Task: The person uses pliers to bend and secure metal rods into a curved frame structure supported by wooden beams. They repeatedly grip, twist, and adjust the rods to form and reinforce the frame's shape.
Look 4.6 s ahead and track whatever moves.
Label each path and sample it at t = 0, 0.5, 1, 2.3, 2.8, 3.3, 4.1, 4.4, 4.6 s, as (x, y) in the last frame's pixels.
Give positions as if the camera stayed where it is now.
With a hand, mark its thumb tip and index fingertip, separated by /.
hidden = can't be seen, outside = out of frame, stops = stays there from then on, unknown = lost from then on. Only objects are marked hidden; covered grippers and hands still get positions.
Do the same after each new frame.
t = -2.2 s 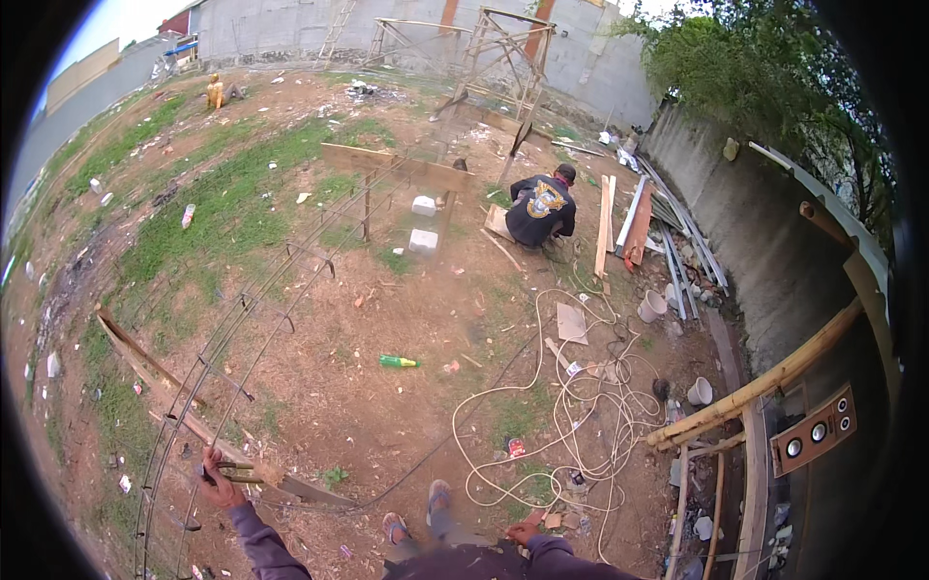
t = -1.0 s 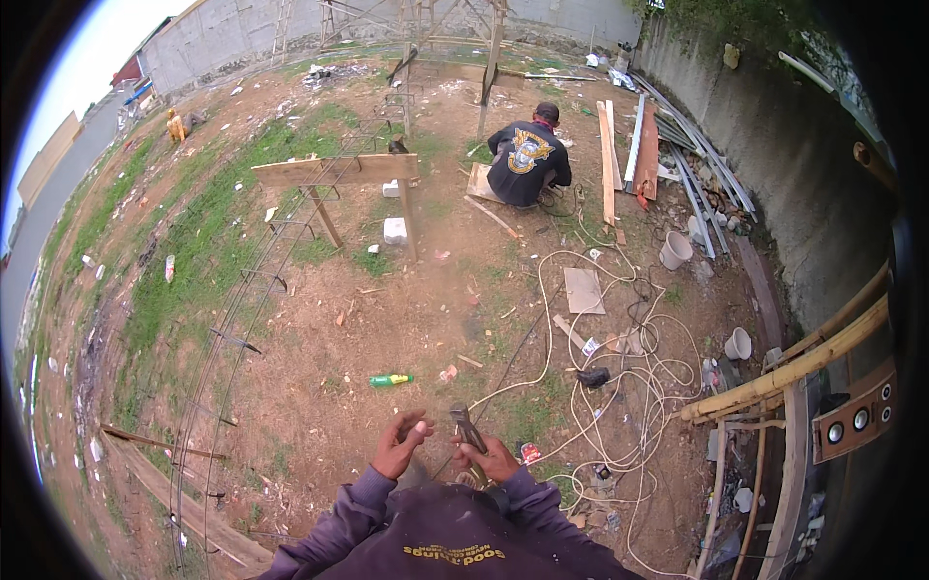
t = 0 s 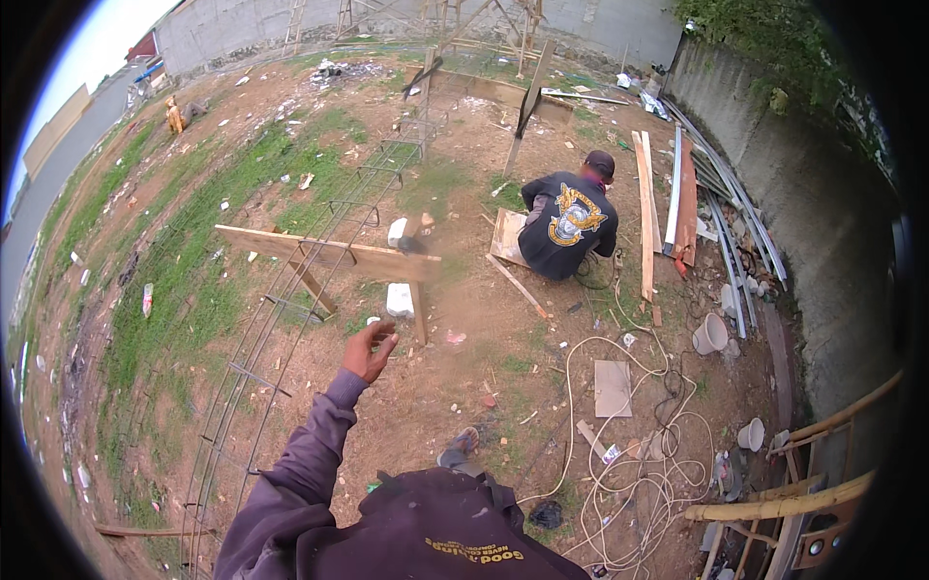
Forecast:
pliers with yellow-green handles: (546, 490) (560, 422) hidden hidden hidden hidden (478, 333) (418, 263) (407, 255)
left hand: (395, 337)/(391, 325) (409, 248)/(411, 237) (411, 251)/(404, 247) (400, 247)/(398, 244) (406, 246)/(401, 245) (408, 221)/(398, 225) (398, 214)/(386, 222) (401, 212)/(391, 220) (407, 212)/(398, 218)
right hand: (509, 518)/(510, 530) (559, 407)/(552, 419) (510, 391)/(507, 406) (475, 441)/(474, 453) (474, 435)/(475, 446) (483, 424)/(485, 435) (474, 343)/(480, 338) (427, 283)/(440, 275) (416, 276)/(429, 265)

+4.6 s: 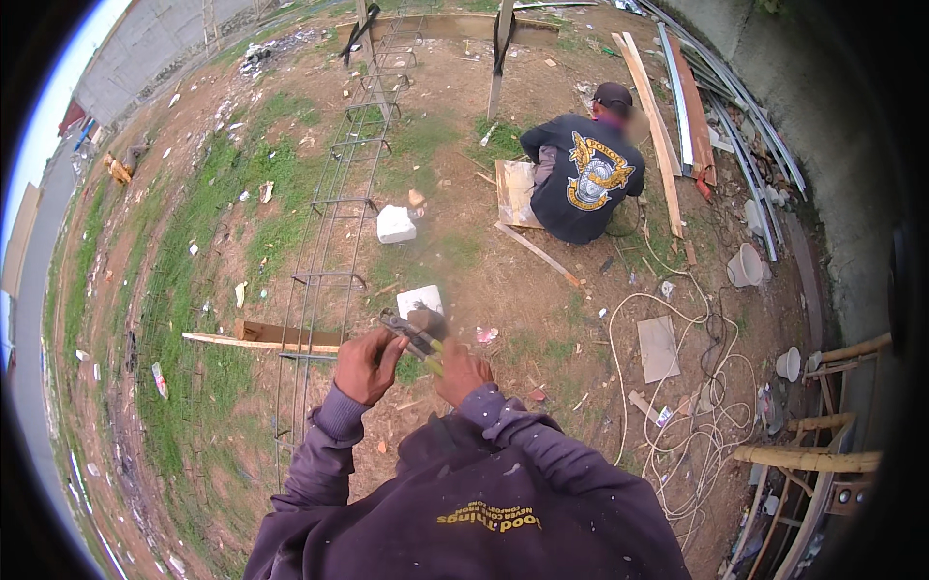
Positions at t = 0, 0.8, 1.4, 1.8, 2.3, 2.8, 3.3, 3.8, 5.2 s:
pliers with yellow-green handles: (418, 345) (603, 411) (748, 443) (771, 380) (808, 323) (825, 260) (801, 189) (771, 129) (667, 27)
small bunch of thin tie wires: (395, 333) (612, 339) (739, 428) (767, 371) (804, 314) (820, 257) (794, 186) (768, 129) outside
left hand: (405, 340)/(394, 349) (596, 342)/(576, 349) (741, 431)/(736, 438) (775, 366)/(771, 373) (810, 308)/(805, 316) (823, 257)/(820, 260) (797, 186)/(793, 189) (771, 128)/(769, 132) outside
right hand: (440, 371)/(452, 350) (596, 424)/(612, 412) (741, 437)/(739, 434) (764, 373)/(760, 375) (802, 317)/(801, 319) (820, 258)/(818, 260) (797, 187)/(796, 190) (766, 129)/(765, 129) (664, 26)/(664, 28)

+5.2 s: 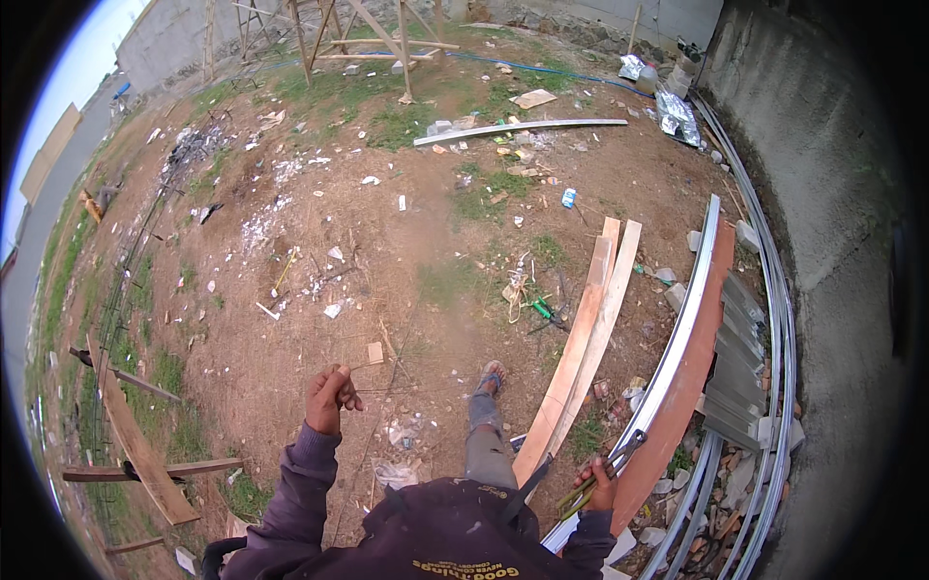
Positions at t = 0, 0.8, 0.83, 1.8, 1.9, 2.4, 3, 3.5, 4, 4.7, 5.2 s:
pliers with yellow-green handles: (607, 470) (494, 155) (492, 158) (497, 88) (497, 71) (493, 60) (493, 38) (493, 36) (492, 40) (487, 1) (484, 7)
small bunch of thin tie wires: (357, 380) (352, 180) (353, 172) (425, 29) (429, 23) (439, 4) outside outside outside outside outside
left hand: (341, 371)/(340, 392) (351, 174)/(356, 180) (353, 165)/(359, 171) (422, 18)/(424, 23) (427, 13)/(429, 17) outside outside outside outside outside outside
right hand: (599, 460)/(593, 465) (480, 152)/(482, 157) (481, 158)/(484, 163) (489, 87)/(489, 88) (489, 69)/(490, 71) (489, 56)/(489, 58) (487, 36)/(488, 37) (488, 33)/(489, 34) (488, 38)/(490, 39) outside (478, 4)/(479, 6)

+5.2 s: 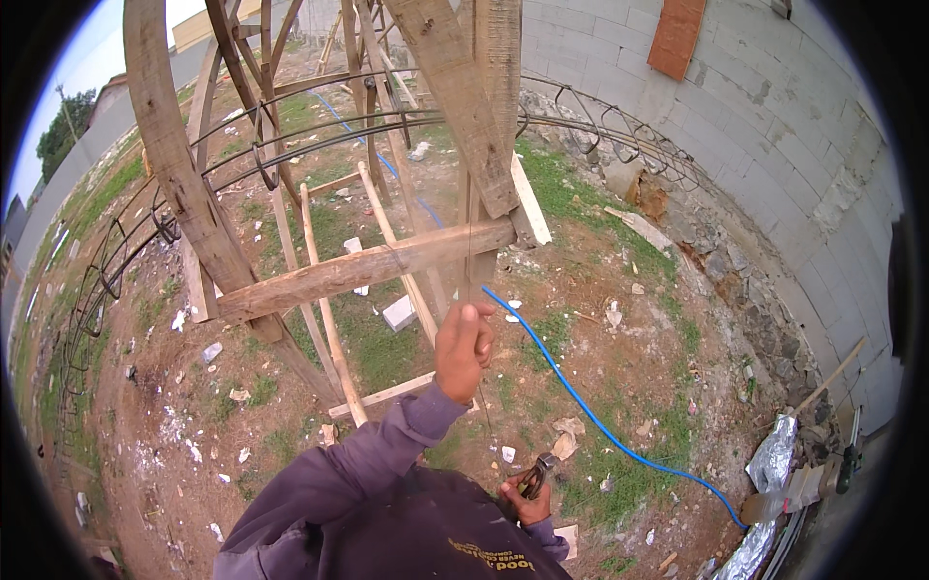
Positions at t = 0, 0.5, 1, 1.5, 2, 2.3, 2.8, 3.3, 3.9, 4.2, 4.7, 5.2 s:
pliers with yellow-green handles: (531, 483) (513, 474) (472, 340) (365, 230) (334, 294) stops
small bunch of thin tie wires: (470, 283) (395, 260) stops
single thin tie wire: hidden (415, 366) (207, 382) (176, 379) (196, 358) (223, 358) (343, 400) (353, 415) (273, 363) (235, 367) (170, 353) (167, 346)
left hand: (467, 305)/(488, 311) (378, 332)/(403, 326) (222, 404)/(238, 391) (185, 396)/(200, 383) (199, 366)/(206, 348) (208, 356)/(219, 332) (311, 388)/(331, 385) (256, 353)/(279, 338) (242, 347)/(268, 334) (212, 346)/(229, 359) (145, 337)/(156, 358) (122, 323)/(132, 344)
right hand: (504, 486)/(508, 486) (491, 482)/(489, 480) (448, 327)/(442, 306) (333, 234)/(344, 232) (291, 360)/(297, 321) (331, 425)/(329, 418) (368, 407)/(366, 403) (381, 429)/(376, 422) (409, 444)/(403, 438) (400, 447)/(392, 449) (364, 439)/(358, 446) (320, 447)/(325, 461)

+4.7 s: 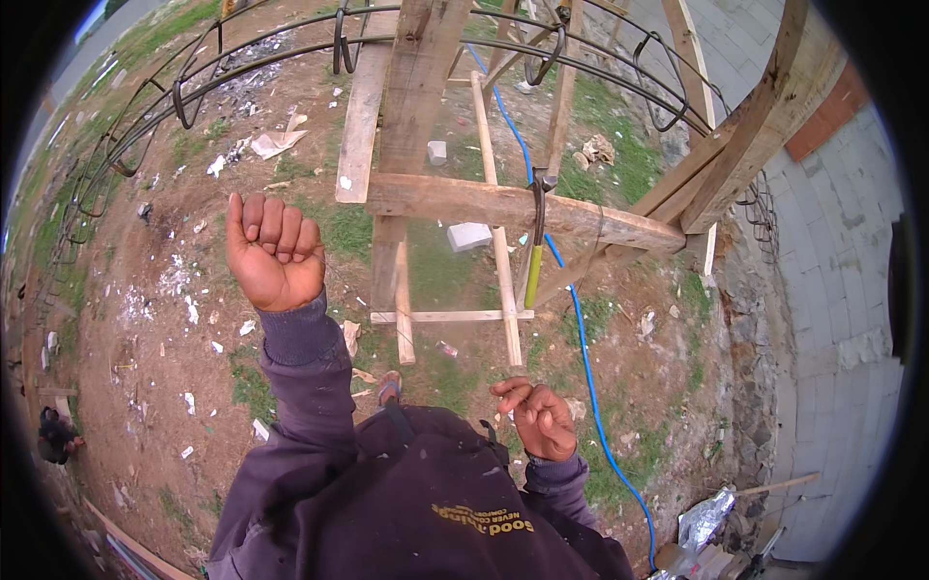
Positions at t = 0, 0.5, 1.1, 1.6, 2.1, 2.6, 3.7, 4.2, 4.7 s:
single thin tie wire: (276, 232) (280, 222) (362, 183) (641, 211) (669, 56) hidden (662, 43) stops
left hand: (233, 195)/(249, 236) (199, 165)/(211, 204) (336, 173)/(374, 226) (660, 162)/(655, 157) (688, 43)/(662, 42) (615, 6)/(593, 7) (657, 39)/(659, 36) (653, 45)/(656, 37) (650, 48)/(649, 38)
right hand: (540, 413)/(523, 417) (474, 408)/(469, 423) (494, 379)/(476, 346) (646, 244)/(636, 229) (682, 85)/(682, 70) (647, 50)/(650, 50) (671, 56)/(672, 57) (682, 41)/(685, 43) (678, 44)/(685, 45)

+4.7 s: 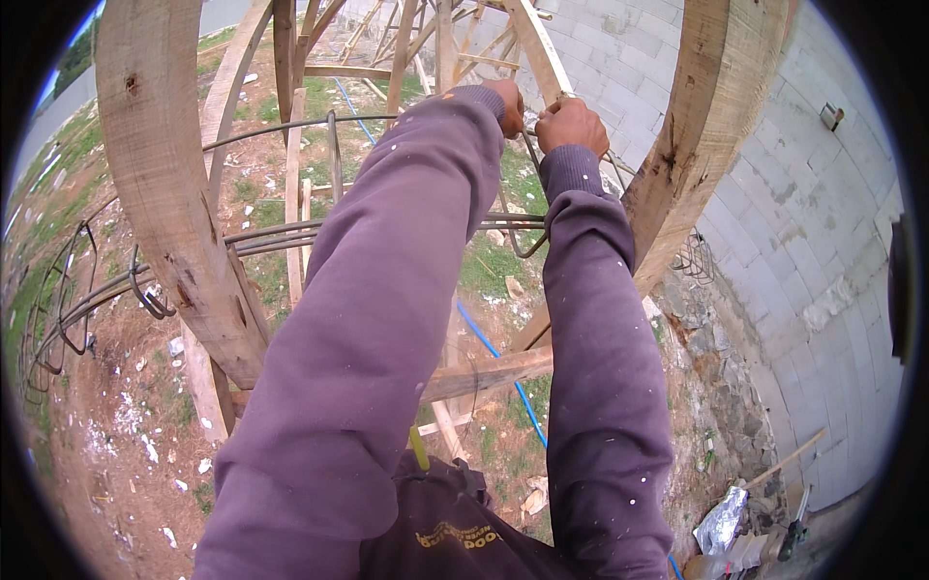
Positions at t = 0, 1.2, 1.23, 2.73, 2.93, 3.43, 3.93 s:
left hand: (512, 137)/(513, 121) (511, 139)/(521, 126) (512, 137)/(521, 124) (521, 127)/(525, 120) (523, 126)/(528, 119) (535, 127)/(529, 105) (528, 127)/(530, 115)
right hand: (544, 121)/(554, 118) (539, 124)/(555, 117) (544, 124)/(558, 115) (541, 147)/(546, 128) (544, 153)/(546, 135) (553, 151)/(555, 142) (544, 150)/(547, 142)

